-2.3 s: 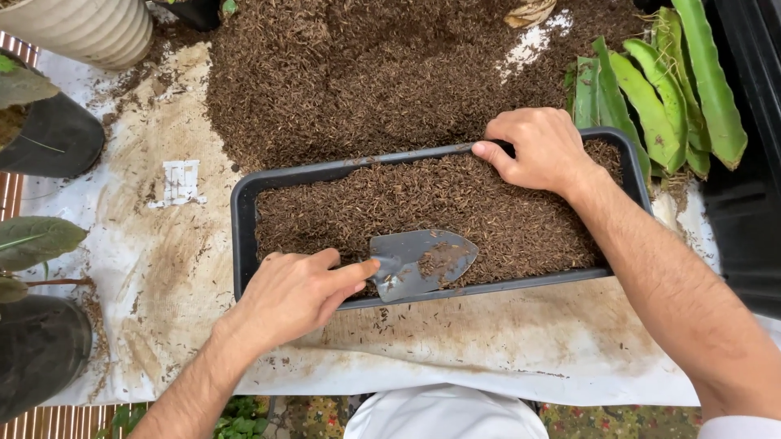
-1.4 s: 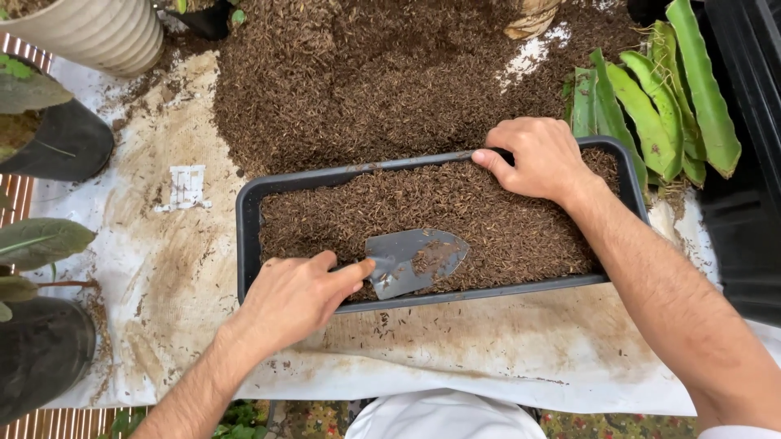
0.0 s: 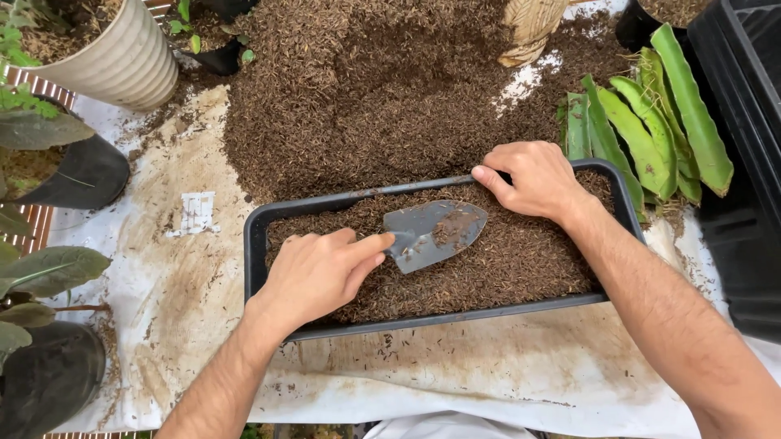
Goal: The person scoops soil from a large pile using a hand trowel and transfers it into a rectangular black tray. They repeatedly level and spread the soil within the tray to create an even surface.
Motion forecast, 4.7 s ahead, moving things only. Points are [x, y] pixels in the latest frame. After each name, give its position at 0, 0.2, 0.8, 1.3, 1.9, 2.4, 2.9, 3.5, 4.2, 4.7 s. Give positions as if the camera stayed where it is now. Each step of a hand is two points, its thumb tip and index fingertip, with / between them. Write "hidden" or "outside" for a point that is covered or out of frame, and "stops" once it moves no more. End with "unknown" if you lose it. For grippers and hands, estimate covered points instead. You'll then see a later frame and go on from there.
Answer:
dark metal hand trowel: [410, 239] [412, 229] [392, 239] [389, 238] [401, 225] [386, 234] [422, 218] [419, 225] [415, 224] [409, 231]
left hand: [378, 255]/[388, 250] [382, 240]/[384, 240] [364, 250]/[365, 255] [360, 251]/[363, 255] [374, 236]/[376, 241] [360, 244]/[357, 252] [397, 230]/[403, 228] [392, 236]/[394, 239] [391, 235]/[385, 240] [384, 245]/[380, 251]
right hand: [474, 168]/[495, 183] [478, 165]/[500, 182] [479, 163]/[498, 183] [477, 165]/[494, 182] [478, 164]/[494, 181] [480, 163]/[494, 180] [480, 159]/[498, 181] [481, 151]/[504, 179] stops

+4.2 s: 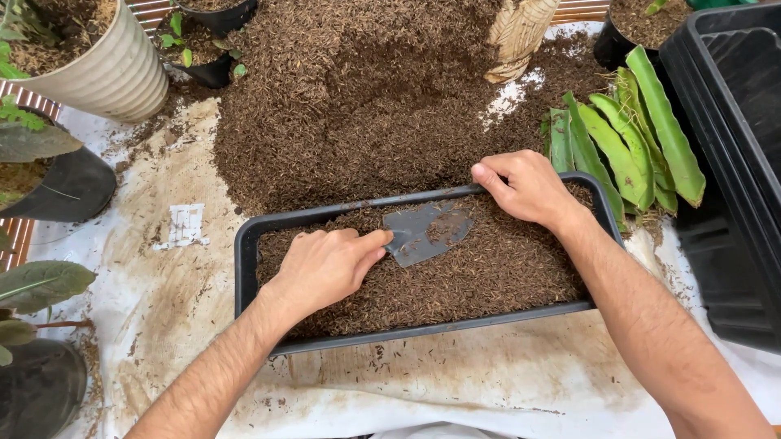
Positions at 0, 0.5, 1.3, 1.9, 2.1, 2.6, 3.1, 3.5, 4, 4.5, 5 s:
dark metal hand trowel: [405, 237] [400, 244] [368, 244] [360, 257] [362, 244] [351, 244] [392, 269] [384, 268] [390, 238] [371, 243] [383, 274]
left hand: [381, 248]/[375, 253] [375, 258]/[371, 263] [341, 256]/[344, 259] [333, 274]/[334, 275] [338, 255]/[338, 257] [322, 254]/[328, 255] [365, 283]/[371, 277] [355, 282]/[360, 277] [365, 253]/[373, 247] [346, 260]/[352, 253] [354, 292]/[364, 280]

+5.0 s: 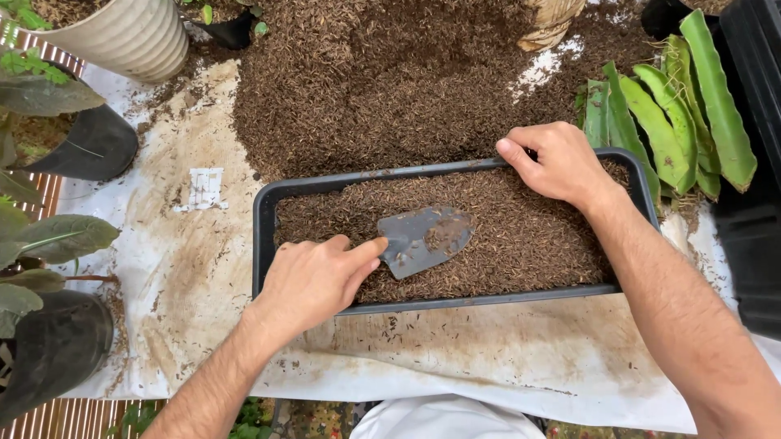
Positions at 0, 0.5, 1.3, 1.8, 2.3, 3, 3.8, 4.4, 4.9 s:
dark metal hand trowel: [402, 245] [395, 247] [411, 270] [396, 270] [410, 276] [395, 272] [386, 163] [511, 18] [584, 110]
left hand: [372, 261]/[383, 251] [365, 260]/[375, 252] [379, 281]/[389, 275] [365, 281]/[370, 278] [374, 288]/[384, 282] [364, 281]/[363, 278] [361, 222]/[352, 184] [478, 142]/[465, 90] [421, 106]/[410, 85]
right hand: [499, 140]/[509, 162] [501, 142]/[511, 163] [500, 142]/[512, 162] [501, 142]/[512, 162] [501, 142]/[511, 161] [502, 141]/[512, 160] [497, 173]/[489, 195] [494, 95]/[494, 100] [626, 104]/[643, 118]

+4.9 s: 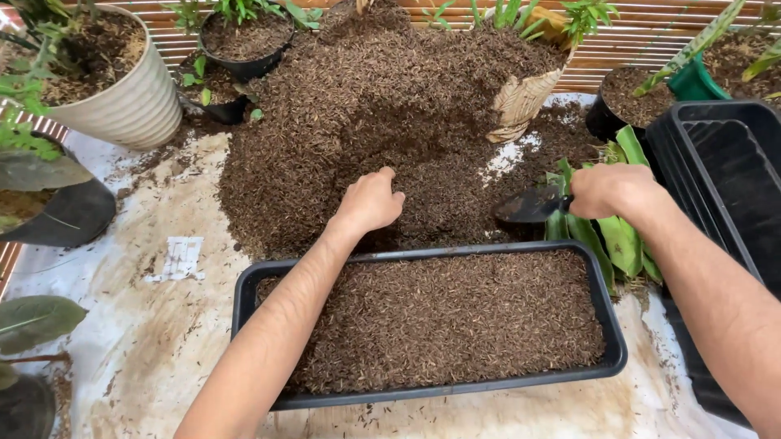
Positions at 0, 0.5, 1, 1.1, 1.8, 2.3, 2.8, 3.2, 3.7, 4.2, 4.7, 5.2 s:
dark metal hand trowel: [544, 204] [461, 204] [444, 194] [449, 194] [351, 285] [332, 277] [338, 258] [310, 269] [499, 168] [502, 170] [433, 193] [439, 188]
left hand: [401, 194]/[391, 172] [394, 202]/[392, 171] [393, 199]/[395, 166] [393, 203]/[397, 162] [269, 299]/[276, 275] [232, 284]/[243, 262] [235, 293]/[254, 263] [210, 298]/[227, 258] [305, 242]/[310, 221] [384, 189]/[365, 162] [378, 197]/[374, 166] [382, 185]/[386, 156]
right hand: [579, 202]/[593, 215] [485, 215]/[486, 209] [467, 210]/[473, 207] [481, 203]/[478, 206] [391, 292]/[397, 289] [374, 288]/[368, 260] [396, 265]/[386, 245] [379, 260]/[353, 252] [528, 191]/[535, 174] [532, 183]/[527, 173] [447, 206]/[443, 199] [460, 198]/[456, 193]

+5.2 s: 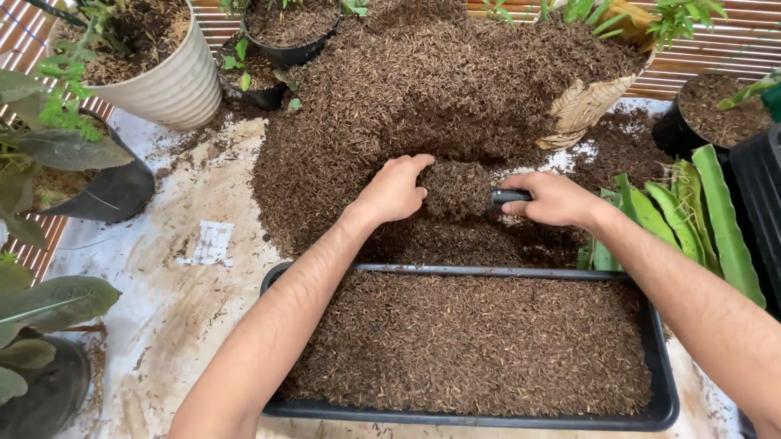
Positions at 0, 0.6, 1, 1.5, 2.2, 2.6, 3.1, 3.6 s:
dark metal hand trowel: [482, 195] [443, 269] [366, 316] [405, 274] [436, 273] [449, 322] [408, 356] [387, 355]
left hand: [423, 189]/[429, 158] [334, 295]/[350, 255] [251, 359]/[265, 310] [240, 364]/[268, 299] [248, 394]/[280, 318] [218, 400]/[258, 319] stops
right hand: [504, 209]/[500, 202] [485, 301]/[474, 286] [409, 344]/[403, 315] [451, 294]/[452, 272] [475, 303]/[472, 276] [502, 358]/[489, 309] [484, 365]/[449, 339] [467, 355]/[425, 340]

